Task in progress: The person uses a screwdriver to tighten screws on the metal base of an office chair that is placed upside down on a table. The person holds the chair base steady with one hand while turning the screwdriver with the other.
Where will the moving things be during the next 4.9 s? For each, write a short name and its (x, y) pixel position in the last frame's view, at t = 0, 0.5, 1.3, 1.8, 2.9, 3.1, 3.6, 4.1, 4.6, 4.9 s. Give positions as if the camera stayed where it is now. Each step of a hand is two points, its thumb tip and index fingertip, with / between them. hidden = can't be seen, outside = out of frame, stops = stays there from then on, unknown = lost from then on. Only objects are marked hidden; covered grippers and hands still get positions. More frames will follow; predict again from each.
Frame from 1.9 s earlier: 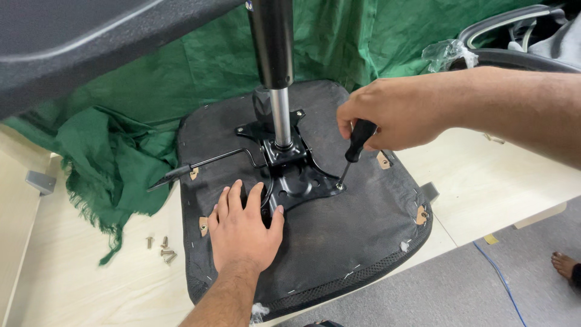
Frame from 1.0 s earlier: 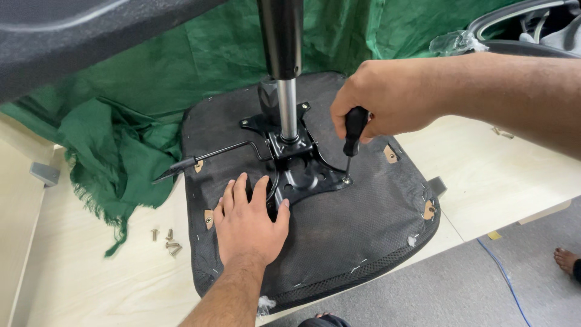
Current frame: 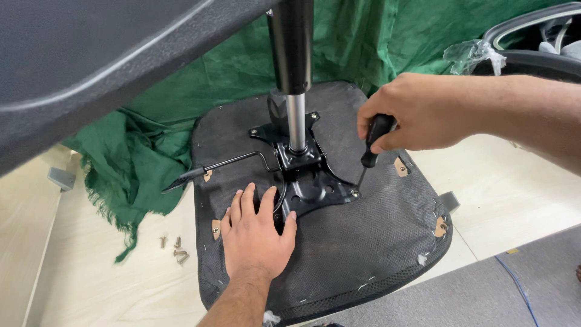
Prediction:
black-handled screwdriver: (369, 156) (378, 161) (385, 158) (381, 159) (375, 158) (375, 160) (373, 163) (376, 163) stops
right hand: (379, 147)/(375, 137) (372, 138)/(406, 142) (383, 150)/(389, 142) (381, 148)/(384, 141) (371, 148)/(385, 123) (383, 157)/(385, 138) (371, 154)/(385, 143) (388, 172)/(375, 157) (392, 163)/(376, 152) (391, 163)/(369, 156)

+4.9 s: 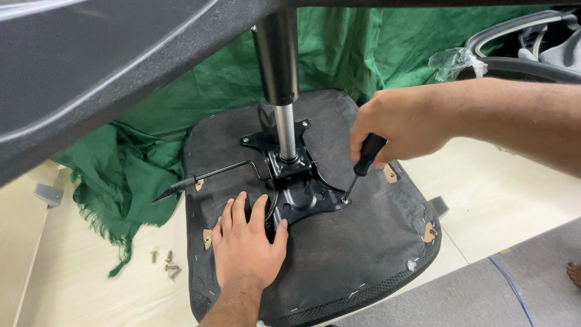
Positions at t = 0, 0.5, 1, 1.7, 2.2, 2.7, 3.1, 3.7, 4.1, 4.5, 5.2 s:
black-handled screwdriver: (362, 166) (359, 169) (359, 176) (357, 171) (352, 174) (359, 171) (365, 176) (365, 171) (363, 168) stops
left hand: (282, 223)/(261, 194) (282, 224)/(267, 195) (283, 211)/(270, 199) (267, 223)/(272, 205) (274, 214)/(272, 206) (265, 218)/(266, 197) (268, 219)/(264, 207) (273, 218)/(265, 206) (284, 236)/(261, 217) (276, 235)/(259, 218) (275, 234)/(256, 218)
right hand: (374, 169)/(353, 162) (357, 166)/(362, 161) (360, 179)/(364, 166) (363, 171)/(362, 163) (347, 169)/(357, 167) (360, 167)/(366, 165) (367, 178)/(371, 169) (380, 176)/(358, 169) (373, 173)/(359, 164) (352, 156)/(371, 154) (375, 174)/(360, 167)

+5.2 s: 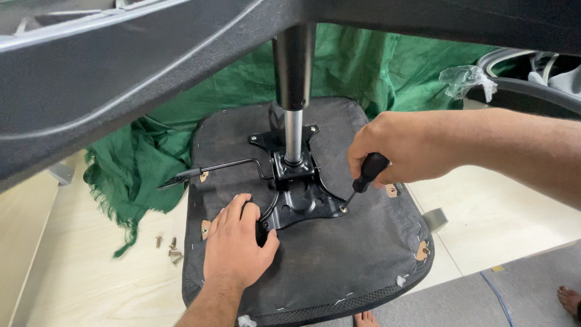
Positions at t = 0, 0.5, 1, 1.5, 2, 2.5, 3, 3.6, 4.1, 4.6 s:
right hand: (377, 188)/(363, 179) (353, 175)/(362, 171) (366, 187)/(353, 181) (353, 171)/(358, 168) (366, 181)/(360, 176) (355, 178)/(366, 175) (364, 176)/(355, 160) (365, 172)/(366, 168) (364, 170)/(369, 168) (374, 175)/(371, 169)

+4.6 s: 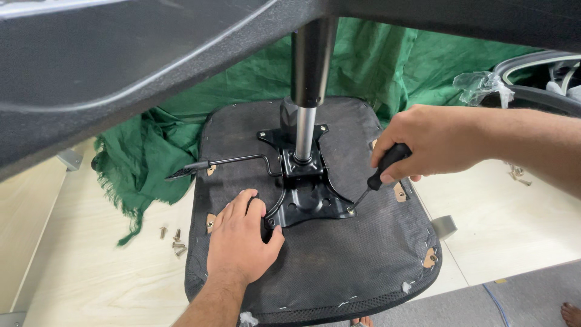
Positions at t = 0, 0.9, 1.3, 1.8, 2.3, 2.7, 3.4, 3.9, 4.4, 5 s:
black-handled screwdriver: (376, 181) (372, 183) (370, 185) (373, 183) (370, 181) (367, 183) (375, 180) (363, 182) (370, 179) (368, 180)
right hand: (384, 178)/(381, 172) (387, 191)/(373, 171) (382, 189)/(373, 178) (381, 188)/(374, 181) (364, 178)/(379, 176) (366, 174)/(383, 174) (365, 158)/(391, 154) (362, 188)/(365, 174) (363, 165)/(389, 165) (362, 165)/(380, 153)

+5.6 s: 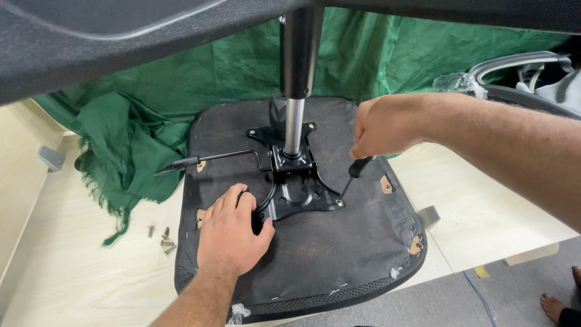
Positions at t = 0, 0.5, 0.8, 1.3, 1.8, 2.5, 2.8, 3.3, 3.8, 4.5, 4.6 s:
right hand: (358, 154)/(377, 154) (356, 163)/(362, 161) (358, 163)/(364, 161) (350, 168)/(362, 161) (353, 174)/(359, 168) (354, 166)/(361, 158) (342, 162)/(356, 160) (354, 163)/(368, 164) (359, 174)/(357, 170) (347, 165)/(363, 155) (343, 148)/(372, 146)

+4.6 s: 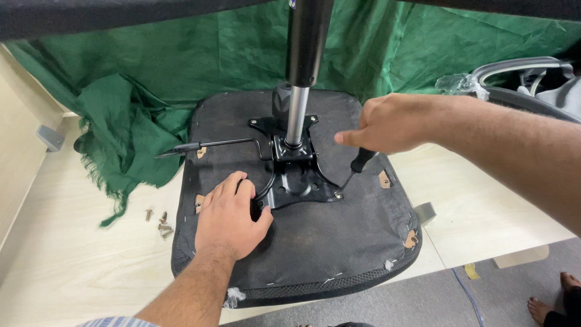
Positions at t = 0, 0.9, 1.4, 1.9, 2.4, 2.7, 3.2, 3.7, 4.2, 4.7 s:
black-handled screwdriver: (359, 163) (361, 162) (358, 163) (358, 163) (363, 166) (364, 165) (361, 166) (356, 165) (353, 162) (345, 165)
right hand: (345, 141)/(373, 141) (360, 147)/(372, 147) (350, 139)/(376, 150) (363, 160)/(368, 155) (366, 155)/(382, 148) (366, 153)/(380, 143) (363, 154)/(375, 139) (355, 154)/(365, 149) (350, 144)/(360, 150) (335, 155)/(353, 156)

